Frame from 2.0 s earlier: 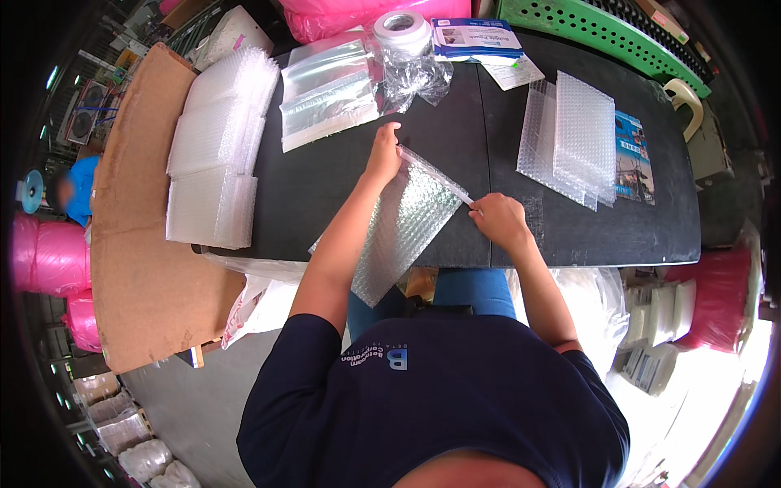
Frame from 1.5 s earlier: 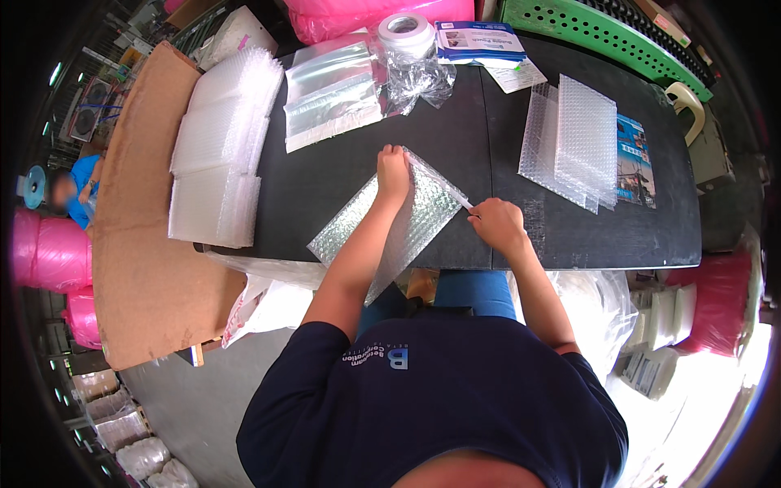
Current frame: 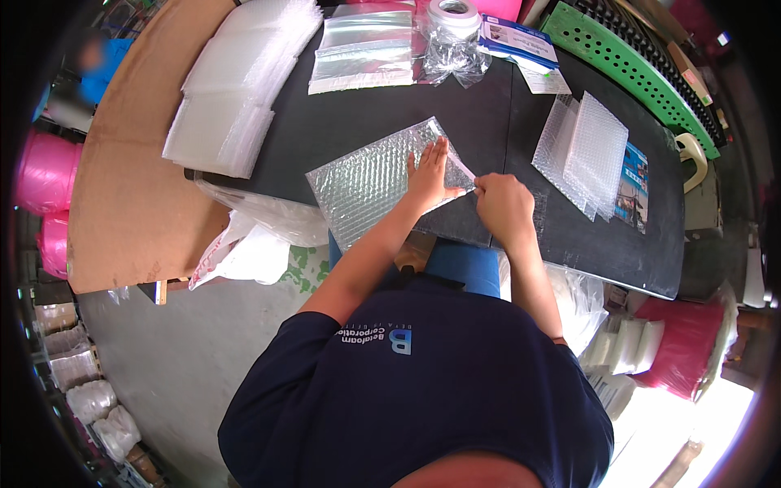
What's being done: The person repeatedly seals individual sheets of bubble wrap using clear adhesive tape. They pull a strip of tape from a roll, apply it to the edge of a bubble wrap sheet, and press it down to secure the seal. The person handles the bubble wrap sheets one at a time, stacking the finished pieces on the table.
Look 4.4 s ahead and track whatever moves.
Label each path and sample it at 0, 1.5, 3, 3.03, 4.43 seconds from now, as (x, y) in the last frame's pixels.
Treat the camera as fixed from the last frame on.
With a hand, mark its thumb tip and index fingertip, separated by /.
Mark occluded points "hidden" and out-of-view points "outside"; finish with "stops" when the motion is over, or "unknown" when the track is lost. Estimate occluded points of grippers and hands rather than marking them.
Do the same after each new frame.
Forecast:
white adhesive tape roll: hidden (505, 233) (516, 203) (516, 203) (510, 201)
clear bubble wrap pouch: (381, 185) (380, 185) (380, 186) (382, 187) (350, 126)
left hand: (461, 193)/(445, 140) (462, 179)/(441, 142) (431, 218)/(412, 173) (430, 216)/(414, 175) (465, 180)/(469, 182)
right hand: (483, 190)/(483, 192) (490, 212)/(486, 208) (491, 172)/(489, 174) (492, 172)/(489, 174) (502, 194)/(506, 170)

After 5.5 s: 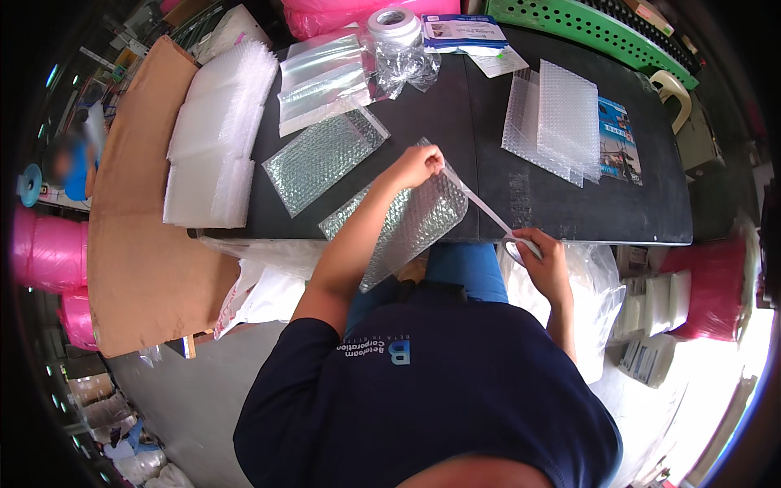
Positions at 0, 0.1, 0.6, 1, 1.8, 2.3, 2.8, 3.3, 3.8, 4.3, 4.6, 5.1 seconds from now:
white adhesive tape roll: (524, 250) (531, 251) (529, 250) (499, 255) (507, 247) hidden hidden hidden (503, 232) (514, 201) stops
clear bubble wrap pouch: (400, 217) (400, 217) (400, 217) (400, 217) (414, 222) (413, 223) (411, 221) (398, 218) (381, 217) stops
left hand: (438, 166)/(438, 167) (440, 176)/(440, 176) (426, 160)/(426, 162) (426, 150)/(433, 130) (430, 149)/(429, 131) (428, 147)/(428, 131) (434, 150)/(427, 133) (464, 195)/(436, 161) (453, 192)/(427, 165) (451, 193)/(440, 186) stops
right hand: (520, 244)/(517, 234) (524, 245)/(522, 232) (521, 249)/(520, 239) (492, 255)/(493, 245) (498, 245)/(502, 239) (499, 242)/(504, 248) (498, 244)/(503, 247) (492, 254)/(499, 257) (496, 224)/(492, 217) (461, 196)/(461, 192) (457, 197)/(461, 196) (468, 175)/(468, 177)

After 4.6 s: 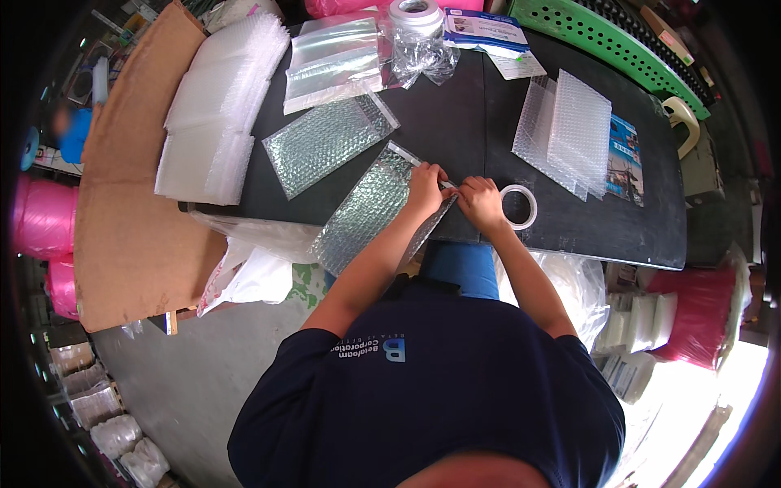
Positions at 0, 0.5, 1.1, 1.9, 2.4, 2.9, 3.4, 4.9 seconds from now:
clear bubble wrap pouch: (378, 212) (377, 211) (358, 105) (340, 125) stops
clear bubble wrap pouch: (581, 129) (581, 129) (581, 129) (575, 128) (534, 72) (380, 191) (388, 188) (390, 190)
left hand: (452, 191)/(442, 180) (453, 196)/(444, 177) (326, 185)/(356, 129) (546, 149)/(536, 148) (461, 119)/(456, 98) (445, 204)/(452, 215) (397, 187)/(374, 140) (499, 196)/(499, 183)
right hand: (460, 195)/(464, 195) (474, 175)/(472, 176) (474, 176)/(465, 170) (452, 176)/(451, 162) (462, 170)/(453, 166) (477, 166)/(464, 164) (482, 166)/(467, 162) (503, 192)/(506, 174)

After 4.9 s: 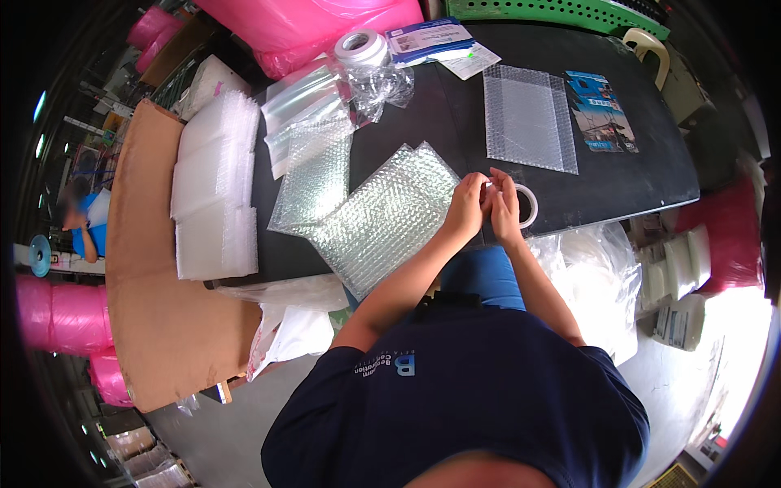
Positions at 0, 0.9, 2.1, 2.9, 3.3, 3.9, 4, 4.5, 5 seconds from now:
white adhesive tape roll: (517, 206) (511, 254) hidden hidden hidden (516, 203) stops
left hand: (490, 195)/(486, 183) (402, 168)/(396, 152) (401, 149)/(389, 133) (400, 151)/(385, 134) (452, 195)/(449, 192) (450, 192)/(438, 184) (450, 192)/(438, 183) (450, 193)/(435, 176) (449, 191)/(437, 177)
right hand: (493, 190)/(491, 172) (503, 253)/(496, 237) unknown

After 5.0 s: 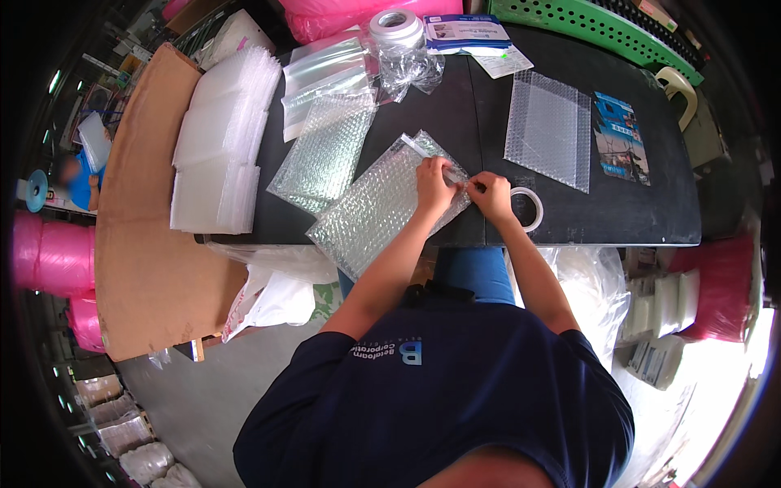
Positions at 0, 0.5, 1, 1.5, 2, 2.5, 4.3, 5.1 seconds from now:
white adhesive tape roll: (522, 210) (522, 210) (522, 210) (522, 209) (522, 210) (522, 210) (519, 209) (557, 301)
clear bubble wrap pouch: (382, 209) (382, 209) (381, 209) (391, 209) (368, 148) (334, 125) stops
clear bubble wrap pouch: (436, 152) (436, 152) (436, 152) (436, 152) (436, 152) (399, 199) (423, 209) (423, 209)
left hand: (459, 185)/(450, 168) (459, 189)/(458, 185) (459, 189)/(458, 188) (400, 205)/(365, 170) (350, 155)/(321, 131) (413, 185)/(377, 141) (502, 183)/(497, 173) (469, 179)/(466, 172)
right hand: (470, 185)/(472, 183) (469, 190)/(470, 186) (479, 179)/(478, 179) (507, 180)/(502, 178) (516, 178)/(505, 179) (513, 181)/(503, 181) (527, 203)/(532, 182) (549, 301)/(550, 286)

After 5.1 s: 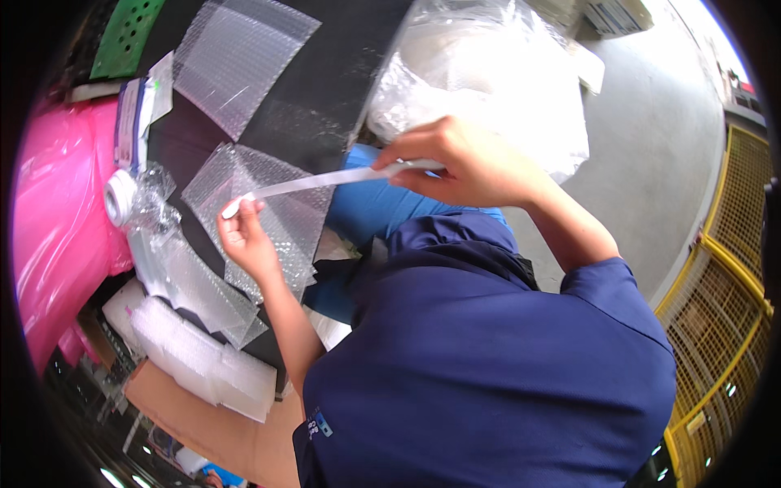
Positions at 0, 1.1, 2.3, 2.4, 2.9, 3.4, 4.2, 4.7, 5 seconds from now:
white adhesive tape roll: (417, 166) (405, 206) (434, 191) (435, 191) (431, 185) (400, 151) (348, 97) stops
clear bubble wrap pouch: (278, 217) (278, 217) (295, 207) (296, 207) (289, 213) (276, 240) (284, 242) (285, 234) (279, 244)
left hand: (244, 200)/(238, 198) (245, 151)/(242, 149) (256, 142)/(254, 145) (256, 142)/(254, 145) (273, 145)/(256, 140) (309, 168)/(269, 167) (291, 161)/(275, 171) (270, 220)/(226, 238) (239, 262)/(223, 267)
right hand: (409, 181)/(388, 171) (394, 231)/(369, 213) (390, 201)/(384, 185) (390, 201)/(384, 185) (398, 199)/(382, 180) (365, 177)/(350, 167) (299, 160)/(299, 155) (289, 149)/(279, 145) (290, 147)/(280, 144)

